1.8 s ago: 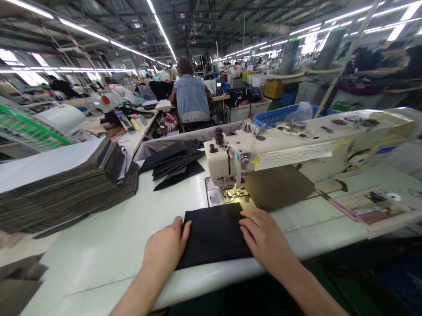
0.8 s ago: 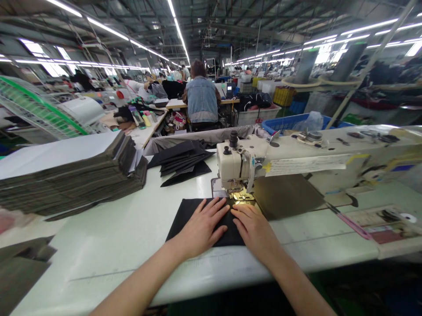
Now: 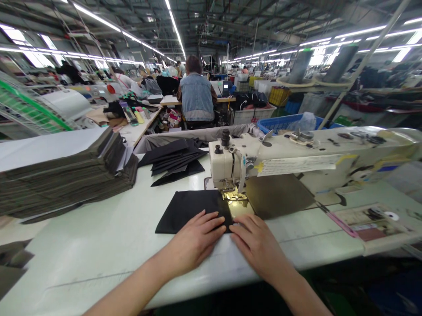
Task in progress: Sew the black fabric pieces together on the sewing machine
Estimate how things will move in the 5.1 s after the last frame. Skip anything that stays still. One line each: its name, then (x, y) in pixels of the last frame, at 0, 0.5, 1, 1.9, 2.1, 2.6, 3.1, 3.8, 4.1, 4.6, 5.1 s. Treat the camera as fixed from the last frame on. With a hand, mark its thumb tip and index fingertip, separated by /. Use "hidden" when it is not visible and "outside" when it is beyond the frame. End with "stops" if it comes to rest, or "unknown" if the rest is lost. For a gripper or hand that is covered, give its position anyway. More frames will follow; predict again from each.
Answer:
black fabric piece: (194, 212) (192, 189) (189, 187) (197, 216) (202, 230) (204, 231) (199, 222) (195, 218) (193, 205) (190, 188) (189, 188)
left hand: (214, 241)/(229, 232) (211, 208)/(223, 201) (211, 202)/(215, 188) (171, 214)/(185, 197) (176, 237)/(194, 217) (199, 231)/(204, 214) (214, 226)/(221, 205) (218, 256)/(234, 246) (217, 236)/(231, 228) (215, 205)/(226, 202) (214, 204)/(224, 198)
right hand: (235, 234)/(229, 231) (227, 208)/(225, 205) (229, 223)/(228, 220) (235, 221)/(232, 221) (226, 218)/(223, 223) (227, 233)/(220, 218) (229, 223)/(221, 211) (239, 246)/(229, 238) (232, 228)/(226, 227) (259, 209)/(259, 207) (263, 200)/(271, 206)

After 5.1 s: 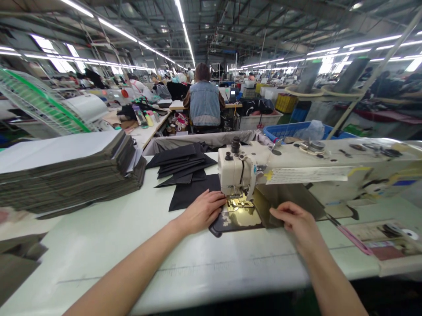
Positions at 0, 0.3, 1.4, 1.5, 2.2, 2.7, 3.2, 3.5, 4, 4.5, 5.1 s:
black fabric piece: (196, 191) (187, 192) (182, 212) (184, 215) (203, 226) (202, 221) (203, 216) (199, 219) (197, 207) (195, 195) (192, 196)
black fabric piece: (287, 202) (290, 214) (270, 229) (254, 227) (278, 229) stops
left hand: (220, 210)/(230, 204) (210, 209)/(218, 201) (211, 219)/(217, 214) (214, 228)/(220, 218) (226, 234)/(232, 214) (225, 228)/(232, 208) (224, 225)/(230, 206) (222, 242)/(237, 235) (222, 229)/(233, 221) (220, 209)/(231, 204) (220, 210)/(229, 204)
right hand: (270, 208)/(278, 214) (276, 236)/(286, 244) (283, 239)/(279, 224) (275, 230)/(271, 219) (300, 217)/(295, 213) (302, 218)/(297, 213) stops

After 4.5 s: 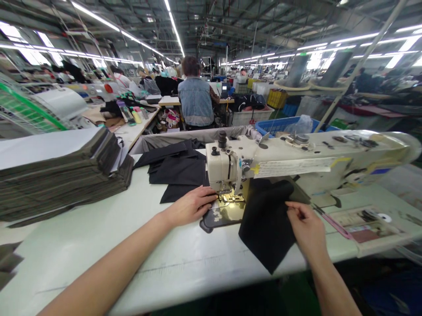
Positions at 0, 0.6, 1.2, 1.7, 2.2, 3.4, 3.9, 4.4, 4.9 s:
black fabric piece: (185, 193) (182, 194) (176, 172) hidden hidden hidden hidden hidden hidden
black fabric piece: (267, 221) (268, 224) hidden hidden (265, 232) (204, 240) (202, 239) (205, 240) (202, 244)
pile of sewn black fabric pieces: (171, 160) (171, 160) (166, 158) (177, 144) (170, 143) hidden hidden hidden hidden
left hand: (211, 206)/(222, 200) (210, 207)/(220, 200) (182, 181)/(168, 170) (204, 143)/(201, 139) (202, 237)/(192, 219) (181, 233)/(178, 242) (180, 230)/(175, 240) (182, 228)/(175, 238) (170, 227)/(167, 235)

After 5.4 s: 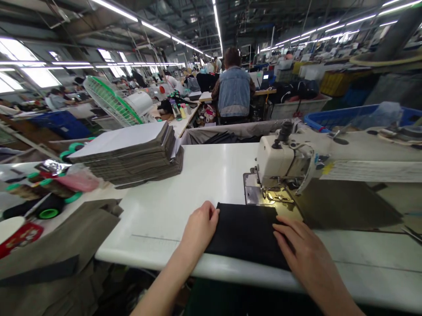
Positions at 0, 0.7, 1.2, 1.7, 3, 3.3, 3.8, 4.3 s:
black fabric piece: (245, 233) (244, 230) (237, 212) (237, 211) (232, 177) stops
left hand: (215, 213)/(215, 218) (244, 228)/(248, 210) (261, 217)/(266, 200) (262, 217)/(266, 199) (253, 196)/(264, 193) (252, 196)/(263, 189) (253, 201)/(258, 189) (255, 204)/(264, 196)
right hand: (278, 234)/(273, 228) (273, 236)/(266, 224) (272, 219)/(263, 209) (272, 217)/(263, 207) (274, 214)/(270, 209) (278, 220)/(273, 217) stops

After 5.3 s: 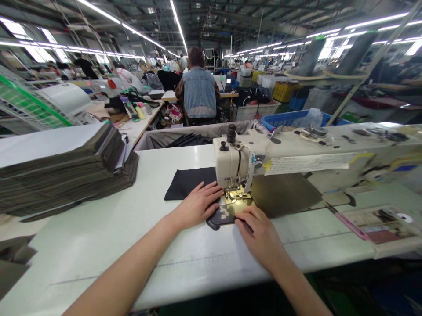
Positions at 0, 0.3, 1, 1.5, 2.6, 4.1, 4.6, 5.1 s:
black fabric piece: (192, 183) (192, 183) (191, 182) (181, 195) (194, 225) (197, 215) (195, 188) (193, 183)
left hand: (218, 205)/(226, 195) (217, 205)/(226, 195) (218, 204)/(219, 183) (198, 203)/(205, 196) (222, 231)/(231, 213) (218, 250)/(235, 239) (218, 212)/(230, 207) (218, 202)/(228, 198)
right hand: (239, 220)/(235, 219) (239, 220)/(235, 219) (239, 220)/(235, 219) (246, 222)/(242, 223) (230, 231)/(225, 225) (237, 239)/(233, 239) (234, 211)/(231, 210) (261, 204)/(264, 209)

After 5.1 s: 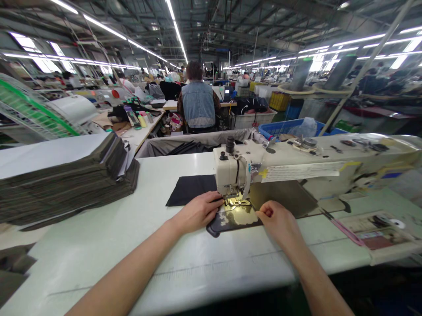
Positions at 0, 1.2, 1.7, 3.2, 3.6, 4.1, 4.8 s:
black fabric piece: (194, 190) (186, 181) stops
black fabric piece: (282, 199) (232, 263) (216, 231) (201, 232) (200, 229) (198, 225) (194, 192)
left hand: (218, 209)/(228, 205) (201, 301)/(220, 281) (194, 226)/(191, 234) (222, 232)/(230, 215) (221, 229)/(230, 212) (222, 254)/(240, 249) (214, 208)/(227, 208)
right hand: (260, 211)/(262, 216) (275, 300)/(244, 277) (239, 229)/(240, 211) (230, 227)/(224, 221) (231, 224)/(223, 218) (238, 248)/(232, 246) (227, 217)/(227, 212)

